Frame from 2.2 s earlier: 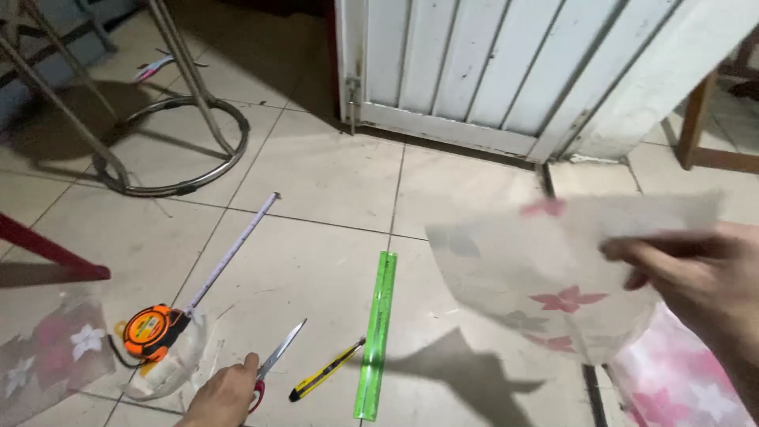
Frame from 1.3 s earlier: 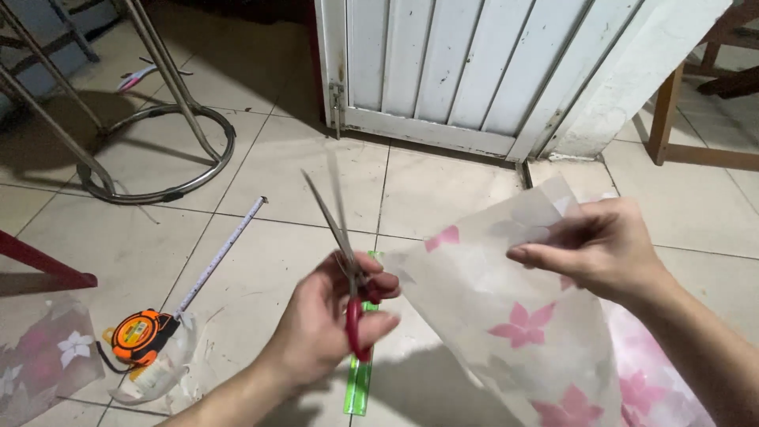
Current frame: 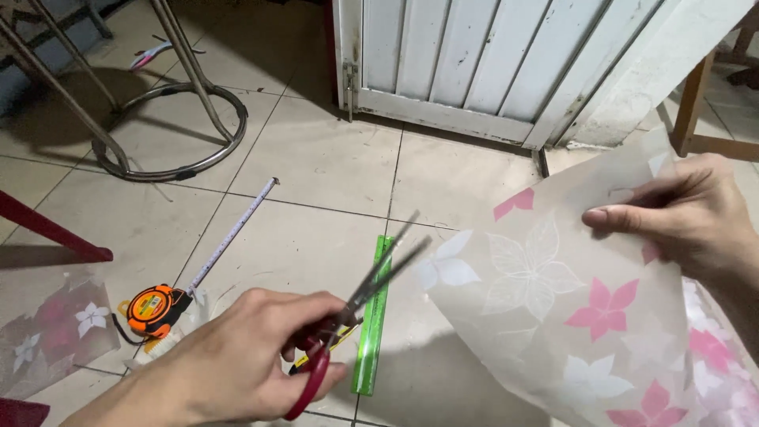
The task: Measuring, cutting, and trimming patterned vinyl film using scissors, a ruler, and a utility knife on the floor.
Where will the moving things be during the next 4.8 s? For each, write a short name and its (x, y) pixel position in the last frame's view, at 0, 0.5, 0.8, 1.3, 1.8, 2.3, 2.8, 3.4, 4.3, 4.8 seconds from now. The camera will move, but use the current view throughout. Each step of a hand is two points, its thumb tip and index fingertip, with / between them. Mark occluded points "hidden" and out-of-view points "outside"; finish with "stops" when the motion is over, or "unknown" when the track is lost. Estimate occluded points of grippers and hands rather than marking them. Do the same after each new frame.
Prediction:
red-handled scissors: (351, 311) (361, 325) (363, 326) (366, 321) (367, 320) (368, 317) (372, 316) (375, 314) (378, 310) (378, 308)
frosted floral vinyl sheet: (569, 291) (567, 295) (563, 297) (557, 293) (557, 292) (555, 291) (553, 292) (549, 291) stops
left hand: (347, 375)/(345, 340) (355, 384)/(337, 353) (356, 382)/(336, 356) (352, 378)/(331, 355) (352, 374)/(332, 354) (352, 371)/(331, 354) (351, 370)/(330, 355) (357, 371)/(342, 352) (357, 363)/(334, 351) (363, 365)/(327, 354)
right hand: (590, 222)/(594, 207) (578, 221)/(589, 211) (573, 224)/(586, 216) (568, 223)/(580, 211) (567, 222)/(582, 214) (564, 223)/(575, 214) (560, 227)/(570, 214) (556, 229)/(570, 212) (552, 232)/(562, 212) (547, 231)/(557, 216)

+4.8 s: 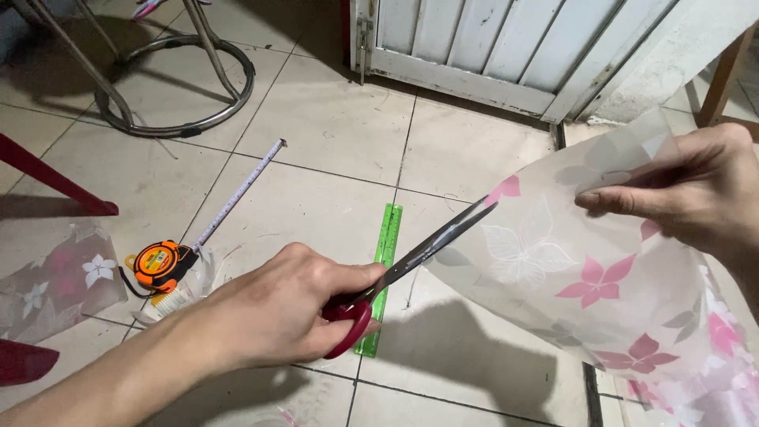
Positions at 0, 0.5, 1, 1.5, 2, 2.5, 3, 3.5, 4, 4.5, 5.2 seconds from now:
frosted floral vinyl sheet: (568, 263) (564, 266) (560, 266) (553, 266) (546, 267) (536, 269) (532, 271) (528, 273) (510, 267) (506, 266) (501, 272)
left hand: (379, 327)/(342, 314) (379, 324)/(360, 307) (379, 327)/(369, 312) (387, 323)/(363, 309) (388, 319)/(364, 306) (384, 319)/(383, 302) (387, 322)/(385, 300) (392, 319)/(398, 289) (391, 323)/(364, 313) (390, 328)/(398, 300) (381, 320)/(356, 306)
right hand: (579, 200)/(591, 185) (576, 202)/(587, 183) (569, 204)/(581, 189) (569, 211)/(582, 196) (566, 211)/(585, 208) (555, 224)/(570, 213) (548, 226)/(564, 220) (553, 224)/(566, 225) (553, 250)/(559, 248) (547, 240)/(553, 242) (538, 247)/(537, 247)

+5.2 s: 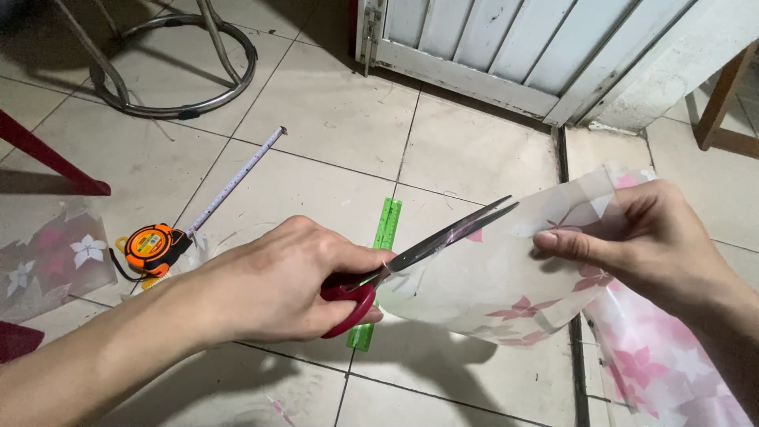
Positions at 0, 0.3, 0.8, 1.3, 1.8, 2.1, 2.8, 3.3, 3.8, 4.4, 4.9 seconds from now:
red-handled scissors: (400, 262) (404, 261) (406, 263) (408, 263) (409, 262) (410, 260) (402, 250) (324, 144) (423, 143) (456, 153) (390, 140)
frosted floral vinyl sheet: (500, 270) (498, 268) (494, 273) (490, 276) (488, 279) (487, 278) (485, 272) (507, 230) (545, 255) (570, 265) (546, 231)
left hand: (379, 313)/(354, 298) (381, 316)/(400, 273) (388, 318)/(384, 287) (388, 319)/(400, 272) (389, 317)/(403, 266) (388, 310)/(376, 294) (387, 322)/(415, 248) (378, 219)/(366, 155) (460, 217)/(457, 133) (469, 158)/(505, 144) (445, 213)/(428, 169)
right hand: (540, 247)/(539, 247) (533, 245)/(538, 252) (529, 248)/(546, 267) (522, 255)/(534, 266) (518, 257)/(522, 263) (520, 256)/(521, 262) (520, 256)/(518, 255) (580, 204)/(563, 217) (620, 236)/(598, 242) (669, 252)/(623, 213) (632, 210)/(616, 208)

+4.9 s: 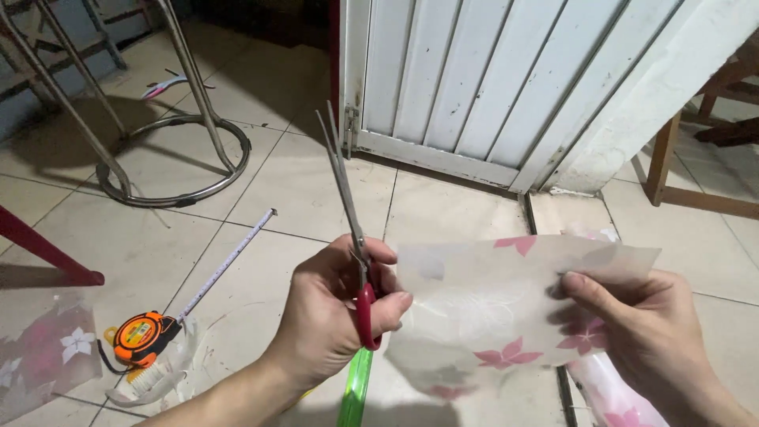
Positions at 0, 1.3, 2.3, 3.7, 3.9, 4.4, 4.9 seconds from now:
red-handled scissors: (358, 243) (333, 306) (336, 302) (338, 298) (338, 299) (342, 296) (344, 295)
frosted floral vinyl sheet: (498, 308) (518, 336) (512, 337) (510, 332) (508, 333) stops
left hand: (408, 302)/(391, 265) (271, 334)/(318, 316) (270, 329)/(315, 329) (277, 320)/(333, 320) (280, 325)/(336, 321) (284, 322)/(341, 311) (284, 323)/(324, 332)
right hand: (571, 283)/(560, 281) (574, 302)/(574, 282) (563, 300)/(569, 296) (556, 297)/(567, 298) (554, 299)/(564, 300) (549, 298)/(557, 298) (547, 298)/(553, 299)

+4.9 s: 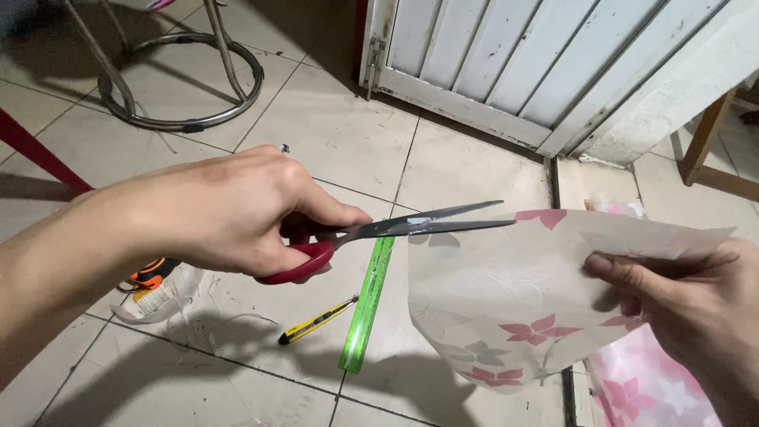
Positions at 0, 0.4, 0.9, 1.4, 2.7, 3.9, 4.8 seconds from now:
red-handled scissors: (375, 230) (373, 229) (377, 225) (366, 223) (374, 223) (380, 224) (353, 222)
left hand: (308, 252)/(349, 268) (307, 253)/(345, 262) (311, 247)/(338, 263) (304, 246)/(349, 252) (316, 250)/(353, 253) (330, 252)/(352, 251) (295, 255)/(347, 256)

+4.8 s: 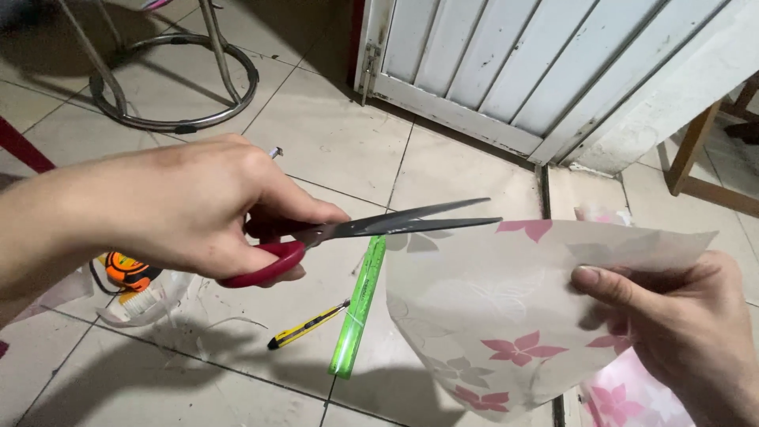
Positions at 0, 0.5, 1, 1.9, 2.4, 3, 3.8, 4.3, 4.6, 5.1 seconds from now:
red-handled scissors: (346, 229) (354, 234) (350, 216) (353, 240) (359, 214) (537, 160) (360, 270) (359, 261) (358, 246) (363, 143)
frosted floral vinyl sheet: (518, 308) (522, 309) (522, 313) (523, 311) (524, 312) (484, 280) (541, 357) (536, 361) (539, 356) (462, 272)
left hand: (287, 261)/(339, 262) (299, 260)/(306, 272) (289, 256)/(321, 251) (278, 259)/(332, 263) (307, 270)/(361, 223) (481, 250)/(487, 196) (245, 279)/(347, 245) (252, 266)/(313, 276) (277, 259)/(352, 256) (393, 216)/(373, 178)
right hand: (581, 279)/(580, 273) (583, 276)/(586, 274) (590, 282)/(597, 273) (589, 276)/(592, 276) (590, 280)/(592, 274) (474, 286)/(534, 180) (528, 309)/(554, 298) (510, 311)/(556, 310) (510, 303)/(558, 301) (550, 243)/(557, 234)

